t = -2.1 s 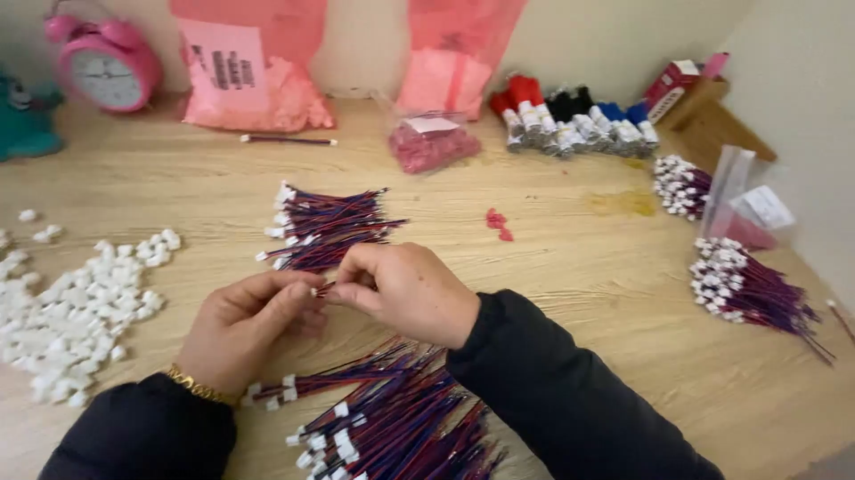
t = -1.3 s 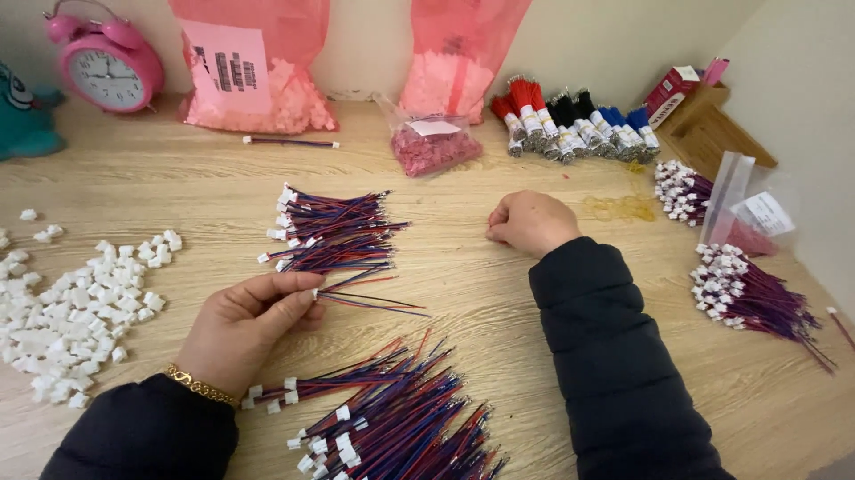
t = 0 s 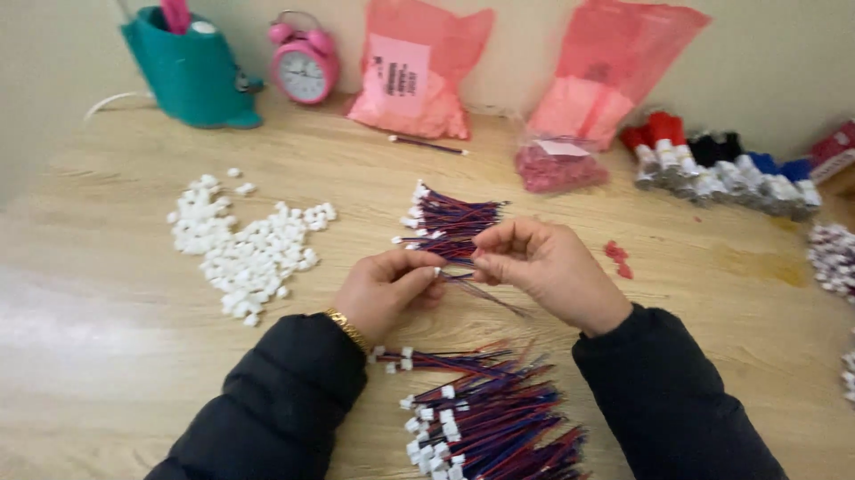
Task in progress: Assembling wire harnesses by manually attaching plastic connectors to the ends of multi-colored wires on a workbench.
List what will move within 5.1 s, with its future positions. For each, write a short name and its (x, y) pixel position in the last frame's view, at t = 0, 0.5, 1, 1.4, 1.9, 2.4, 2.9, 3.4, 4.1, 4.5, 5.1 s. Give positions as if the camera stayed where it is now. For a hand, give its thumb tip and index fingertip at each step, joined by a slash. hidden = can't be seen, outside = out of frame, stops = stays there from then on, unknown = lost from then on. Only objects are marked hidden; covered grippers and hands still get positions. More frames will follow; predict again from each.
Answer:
wire harness with white connector: (474, 285) (441, 268) (443, 268) (443, 269) (443, 271) (440, 271) (443, 271) (439, 272) (462, 275) hidden hidden
wire harness with white connector: hidden hidden hidden hidden hidden hidden hidden hidden (419, 356) (449, 285) (468, 284)
small red plastic clip: (476, 253) (440, 266) (443, 265) (440, 264) (437, 269) (437, 271) (439, 271) hidden hidden hidden hidden
left hand: (432, 274)/(438, 262) (433, 270)/(437, 257) (433, 269)/(433, 251) (433, 271)/(433, 257) (435, 275)/(434, 255) (440, 277)/(437, 255) (436, 274)/(434, 242) (444, 285)/(446, 253) (424, 253)/(417, 244) (439, 265)/(448, 273) (421, 264)/(430, 266)
right hand: (478, 265)/(477, 245) (447, 270)/(442, 263) (445, 267)/(442, 268) (444, 268)/(446, 275) (440, 274)/(440, 276) (440, 281)/(442, 277) (435, 284)/(440, 276) (440, 285)/(435, 281) (428, 365)/(438, 352) (451, 301)/(455, 292) (628, 284)/(640, 276)

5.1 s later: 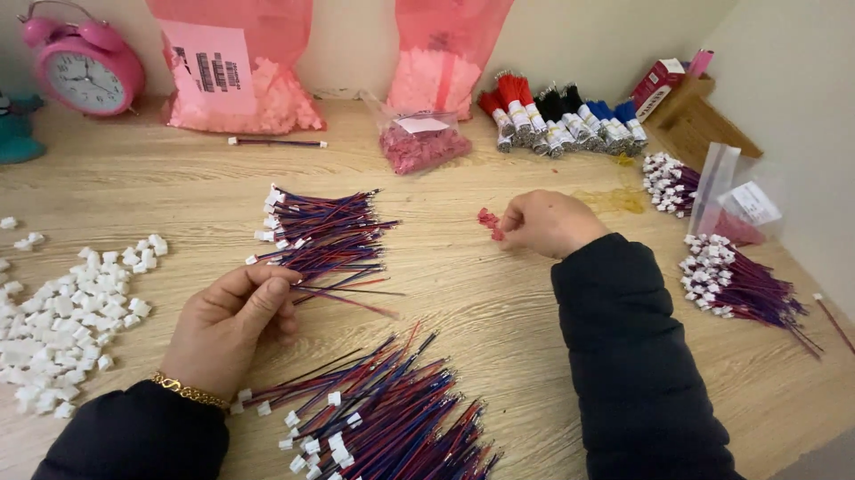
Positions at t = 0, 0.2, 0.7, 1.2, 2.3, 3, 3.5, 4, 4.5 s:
wire harness with white connector: (342, 289) (343, 289) (345, 284) (345, 280) (290, 278) (294, 279) (289, 277) (297, 279) (300, 277)
small red plastic clip: hidden hidden hidden hidden (270, 284) (286, 280) (279, 279) (294, 279) (296, 278)
right hand: (501, 248)/(510, 238) (488, 245)/(494, 242) (480, 233)/(484, 226) (472, 218)/(481, 221) (281, 303)/(278, 285) (290, 283)/(283, 278) (281, 286)/(278, 284) (290, 289)/(290, 278) (292, 286)/(288, 271)

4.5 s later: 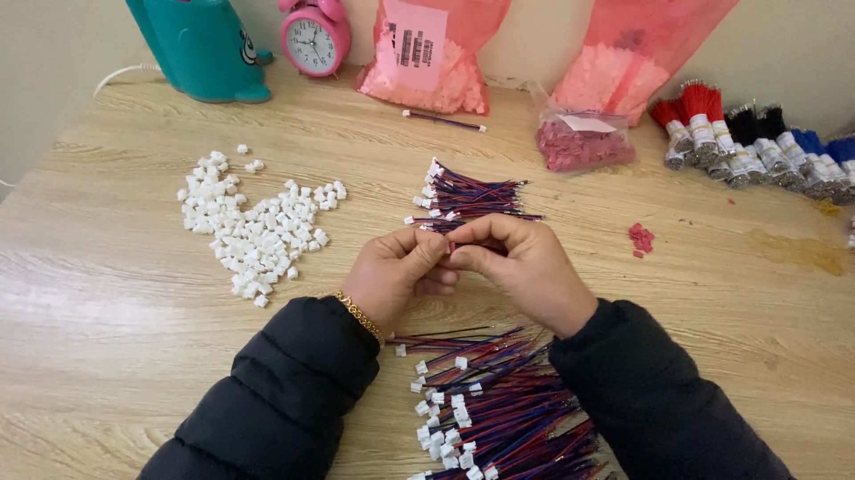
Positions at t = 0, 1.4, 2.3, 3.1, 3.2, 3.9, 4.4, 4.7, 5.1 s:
wire harness with white connector: (454, 245) (472, 248) hidden hidden hidden hidden hidden hidden hidden
wire harness with white connector: hidden hidden (476, 261) (487, 264) (488, 264) (488, 266) (446, 232) (458, 242) (449, 235)
left hand: (443, 237)/(447, 253) (426, 219)/(436, 223) (438, 252)/(445, 245) (439, 253)/(446, 245) (439, 252)/(446, 244) (440, 250)/(448, 240) (448, 242)/(447, 228) (446, 241)/(444, 227) (444, 238)/(432, 223)
right hand: (451, 251)/(447, 236) (433, 305)/(444, 303) (510, 243)/(511, 240) (653, 247)/(649, 245) (660, 250)/(657, 251) (607, 231)/(606, 229) (451, 246)/(443, 238) (456, 250)/(442, 206) (443, 249)/(439, 228)

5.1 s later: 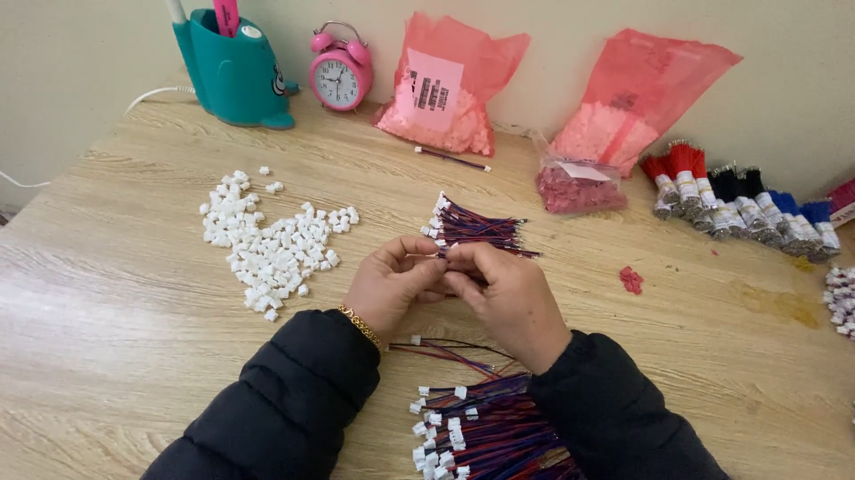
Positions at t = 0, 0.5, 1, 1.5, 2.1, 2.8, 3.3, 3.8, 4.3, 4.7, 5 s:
wire harness with white connector: (454, 263) (468, 268) (467, 271) (457, 269) (455, 270) (480, 266) hidden hidden hidden hidden hidden
wire harness with white connector: (462, 351) (462, 351) (462, 351) (462, 351) (462, 351) (448, 305) (475, 300) (488, 300) (488, 302) (490, 299) (488, 292)
small red plastic clip: hidden hidden hidden hidden hidden hidden hidden hidden hidden (623, 252) (494, 263)
left hand: (449, 265)/(438, 251) (442, 262)/(446, 253) (445, 267)/(444, 254) (443, 267)/(441, 248) (453, 274)/(450, 248) (438, 247)/(443, 253) (453, 290)/(454, 288) (444, 283)/(452, 277) (438, 281)/(448, 279) (443, 281)/(450, 274) (445, 277)/(454, 268)
right hand: (448, 275)/(446, 256) (451, 274)/(452, 261) (453, 272)/(448, 260) (447, 272)/(439, 263) (449, 271)/(446, 266) (453, 316)/(463, 317) (467, 307)/(466, 299) (590, 248)/(587, 250) (620, 281)/(633, 292) (624, 257)/(627, 261) (498, 276)/(490, 257)

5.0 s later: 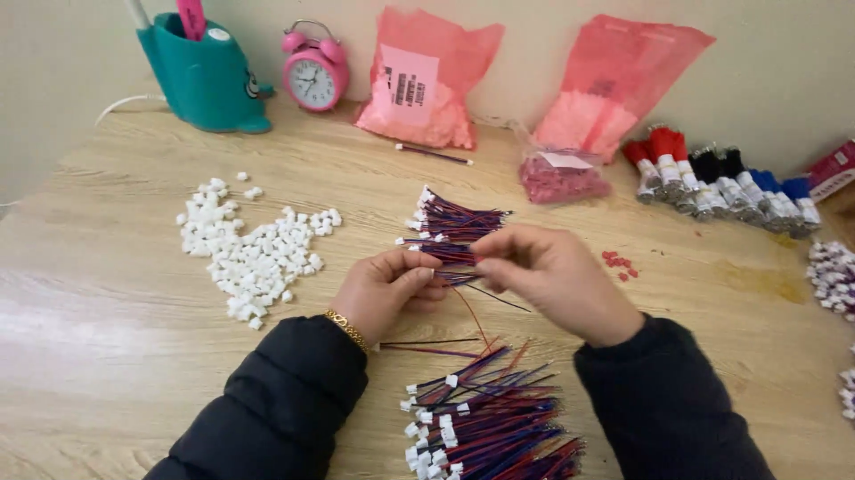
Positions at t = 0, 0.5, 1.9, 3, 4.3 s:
wire harness with white connector: (473, 287) (448, 275) (455, 298) (453, 297) (456, 276)
small red plastic clip: (476, 257) (435, 269) hidden hidden hidden
left hand: (429, 274)/(439, 264) (426, 268)/(431, 257) (442, 305)/(444, 279) (440, 295)/(441, 258) (420, 258)/(420, 249)
right hand: (480, 270)/(471, 252) (436, 275)/(438, 266) (443, 317)/(445, 303) (437, 285)/(432, 287) (492, 344)/(508, 351)

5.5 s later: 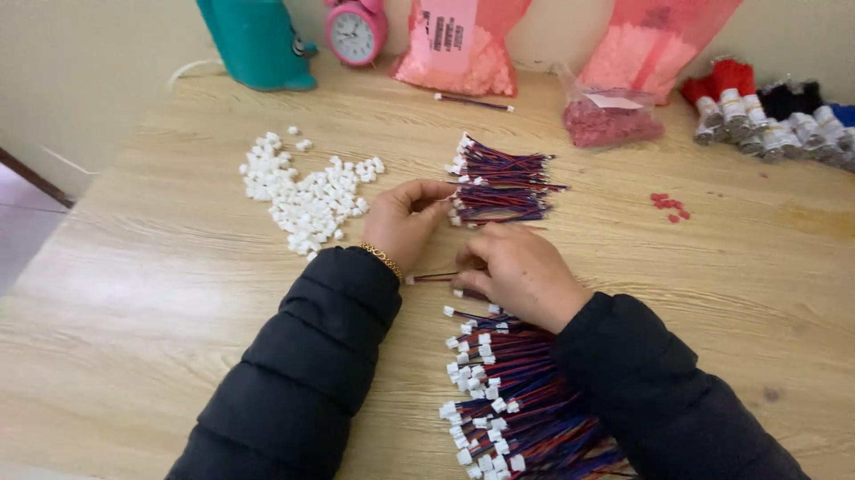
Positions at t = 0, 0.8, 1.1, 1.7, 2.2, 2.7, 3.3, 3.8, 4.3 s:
wire harness with white connector: (441, 277) (487, 247) (497, 226) (518, 227) (524, 219) (522, 223) (533, 221) (501, 202) (514, 209)
small red plastic clip: hidden hidden hidden hidden hidden (679, 205) (641, 173) (498, 194) (493, 192)
left hand: (451, 207)/(455, 189) (457, 239)/(457, 243) (460, 232)/(468, 224) (474, 218)/(482, 214) (479, 217)/(485, 210) (476, 221)/(483, 213) (484, 218)/(489, 209) (482, 204)/(483, 202) (488, 205)/(482, 194)
right hand: (458, 280)/(472, 266) (491, 256)/(504, 234) (517, 232)/(511, 204) (667, 212)/(667, 216) (669, 205)/(672, 211) (684, 208)/(688, 212) (642, 187)/(641, 174) (509, 198)/(504, 198) (499, 211)/(489, 180)

